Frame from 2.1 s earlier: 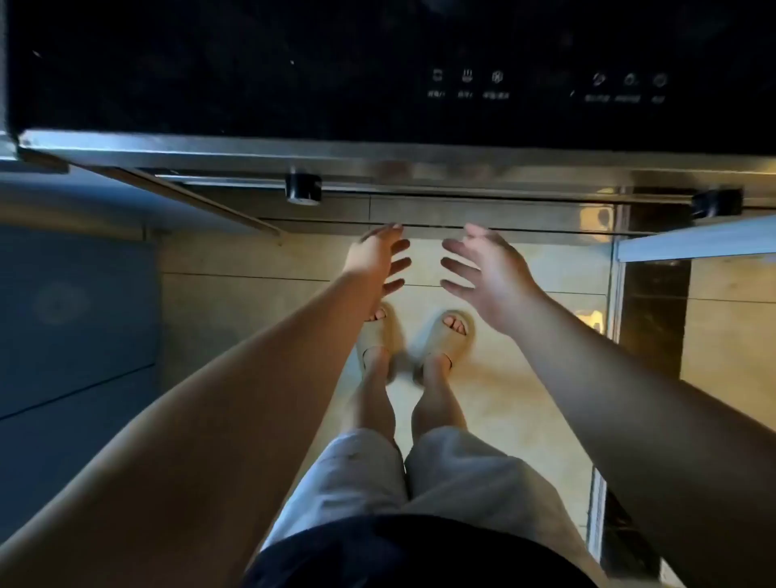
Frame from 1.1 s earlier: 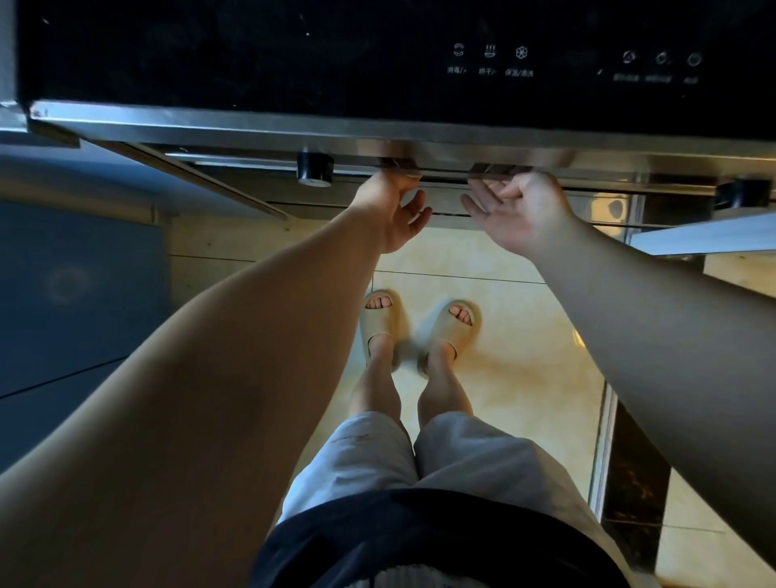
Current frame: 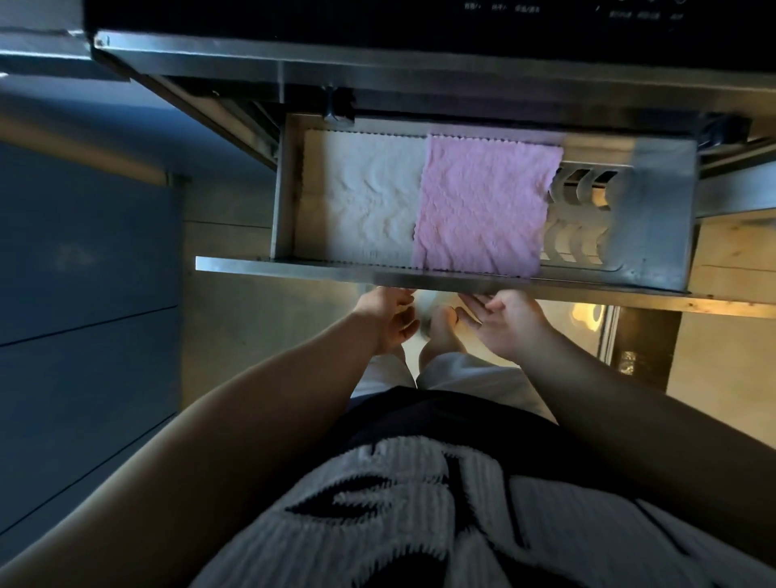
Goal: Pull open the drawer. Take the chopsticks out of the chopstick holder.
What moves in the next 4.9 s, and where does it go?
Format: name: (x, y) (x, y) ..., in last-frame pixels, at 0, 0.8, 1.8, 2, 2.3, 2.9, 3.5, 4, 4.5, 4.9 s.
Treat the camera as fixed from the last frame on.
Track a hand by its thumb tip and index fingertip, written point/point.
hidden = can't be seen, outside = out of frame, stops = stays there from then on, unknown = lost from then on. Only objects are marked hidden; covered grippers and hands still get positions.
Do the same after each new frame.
stainless steel drawer: (483, 216) outside stops
left hand: (409, 306)/(417, 295) (400, 303)/(395, 305) outside outside outside outside outside outside outside outside
right hand: (488, 314)/(476, 288) (468, 275)/(461, 271) outside outside outside outside outside outside outside outside

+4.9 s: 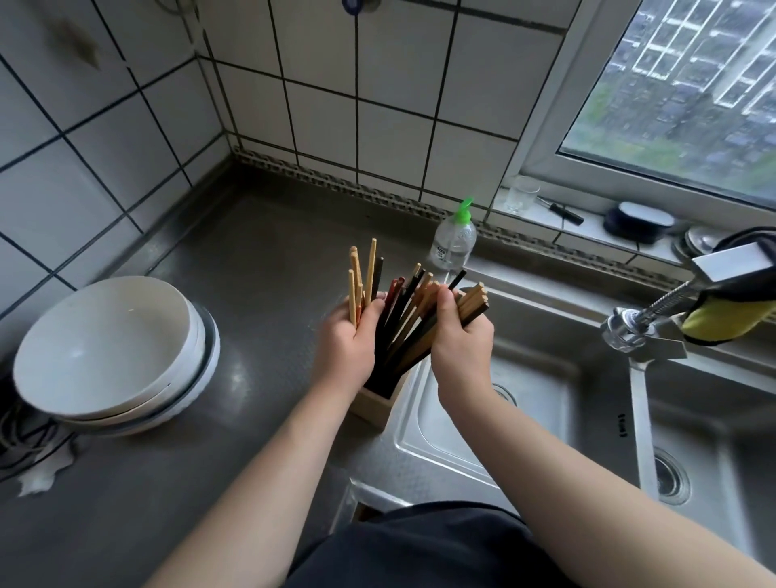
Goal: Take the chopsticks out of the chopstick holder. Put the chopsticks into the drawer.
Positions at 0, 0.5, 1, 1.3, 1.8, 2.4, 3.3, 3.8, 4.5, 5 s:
small bunch of mostly bamboo chopsticks: (361, 309) (364, 282) (365, 208) (495, 117) outside hidden hidden hidden outside outside
thick bunch of bamboo and dark chopsticks: (436, 327) (470, 309) (581, 259) (723, 250) outside hidden hidden hidden outside outside
left hand: (376, 299)/(387, 301) (374, 272)/(388, 265) (387, 184)/(400, 167) (521, 92)/(551, 64) outside unknown
right hand: (445, 288)/(427, 289) (498, 256)/(474, 254) (642, 186)/(605, 182) outside outside unknown

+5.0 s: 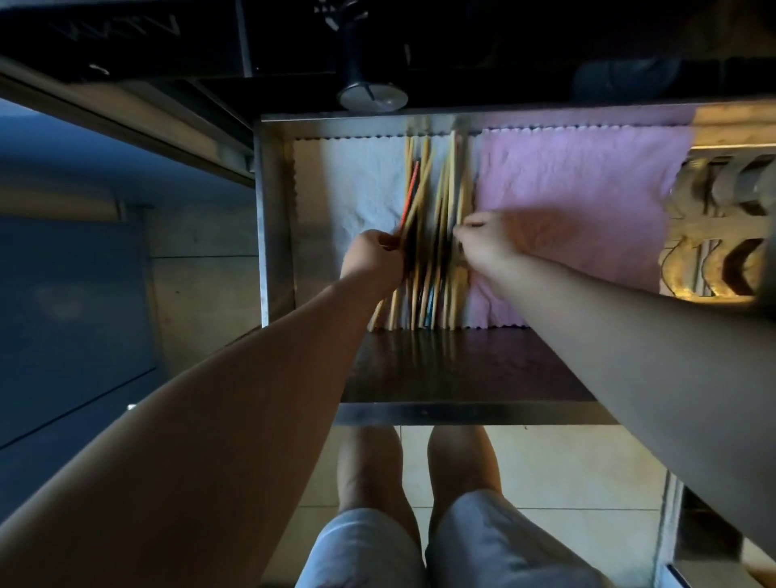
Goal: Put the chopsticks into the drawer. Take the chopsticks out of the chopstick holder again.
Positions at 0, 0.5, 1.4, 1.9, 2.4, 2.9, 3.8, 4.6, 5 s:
small bunch of mostly bamboo chopsticks: (406, 233) (401, 286) (401, 286) (401, 286) hidden hidden hidden hidden hidden
thick bunch of bamboo and dark chopsticks: (446, 233) (463, 298) (463, 298) (463, 298) hidden hidden hidden hidden hidden
left hand: (398, 252)/(403, 253) (393, 289)/(367, 260) unknown
right hand: (452, 228)/(452, 227) (488, 261)/(492, 251) unknown

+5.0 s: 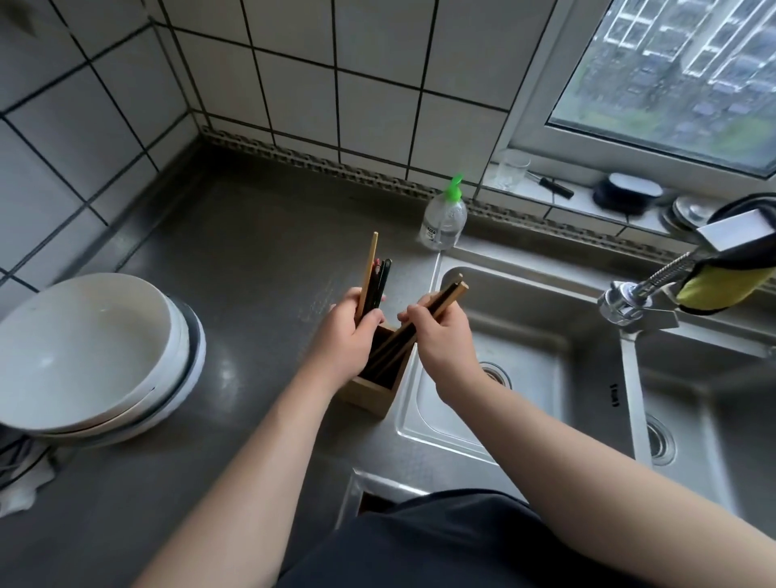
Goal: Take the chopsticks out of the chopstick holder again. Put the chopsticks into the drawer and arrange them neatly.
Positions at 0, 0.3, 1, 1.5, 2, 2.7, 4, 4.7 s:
bunch of red, green and bamboo chopsticks: (370, 301) (360, 299) (352, 241) (525, 292) outside hidden outside outside
bunch of bamboo and black chopsticks: (418, 325) (422, 322) (512, 277) outside outside hidden outside outside
left hand: (380, 309)/(386, 306) (368, 291)/(379, 299) (359, 229)/(376, 221) (545, 279)/(568, 269) outside unknown
right hand: (413, 306)/(412, 308) (426, 290)/(409, 297) (548, 230)/(525, 227) outside unknown

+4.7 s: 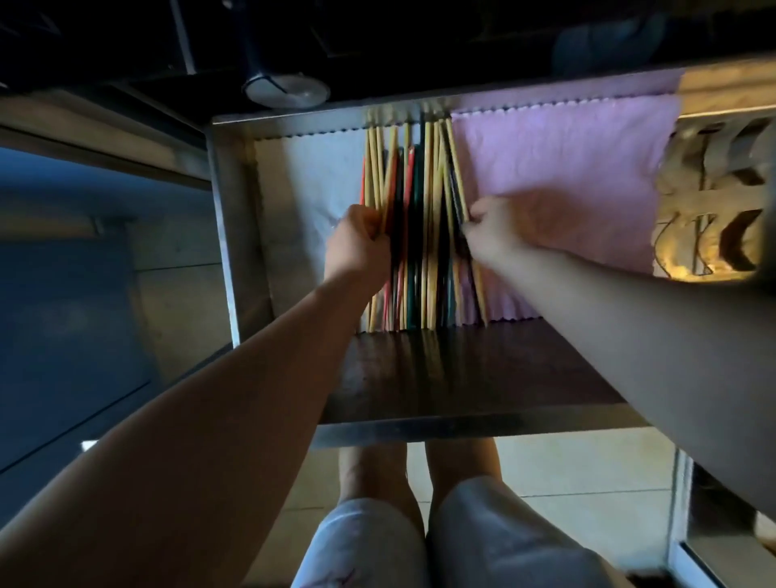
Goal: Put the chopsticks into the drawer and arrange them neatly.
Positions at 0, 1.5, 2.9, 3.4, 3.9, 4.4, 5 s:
handful of light bamboo chopsticks: hidden hidden (500, 209) (510, 213) (493, 212) (495, 215) (476, 220)
left hand: (382, 234)/(385, 226) (372, 246)/(371, 258) (363, 247)/(365, 250) (355, 244)/(356, 250) (364, 227)/(365, 248) (360, 231)/(367, 240) (387, 242)/(379, 244)
right hand: (462, 228)/(462, 221) (454, 227)/(460, 243) (493, 220)/(495, 228) (508, 216)/(508, 221) (480, 216)/(497, 211) (480, 216)/(492, 220) (457, 223)/(460, 232)

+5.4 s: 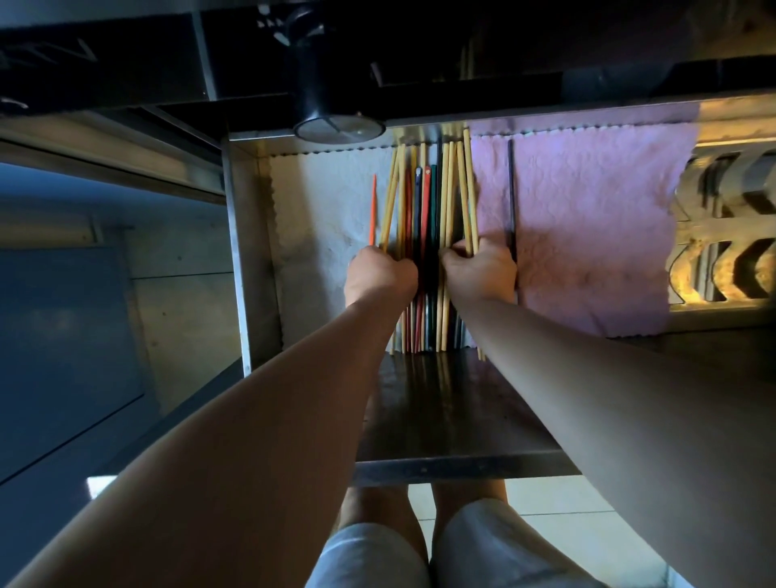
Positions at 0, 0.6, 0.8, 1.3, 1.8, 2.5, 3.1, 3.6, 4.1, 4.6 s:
handful of light bamboo chopsticks: (390, 249) (381, 245) (379, 246) (381, 253) (400, 249) (410, 242) (379, 254) (379, 258) (374, 260) (394, 247)
handful of light bamboo chopsticks: (472, 242) (469, 239) (464, 241) (469, 241) (486, 248) (494, 250) (484, 246) (474, 247) (462, 245) (493, 240)
left hand: (399, 268)/(395, 268) (387, 249)/(387, 277) (385, 248)/(387, 272) (388, 249)/(399, 265) (409, 259)/(415, 263) (430, 252)/(417, 255) (387, 261)/(388, 269) (383, 263)/(393, 269) (377, 265)/(389, 269) (418, 259)/(415, 260)
right hand: (447, 244)/(459, 252) (441, 241)/(455, 248) (438, 247)/(449, 249) (447, 235)/(458, 244) (467, 232)/(460, 256) (468, 237)/(465, 253) (461, 239)/(466, 249) (459, 241)/(468, 252) (440, 241)/(457, 244) (459, 242)/(464, 257)

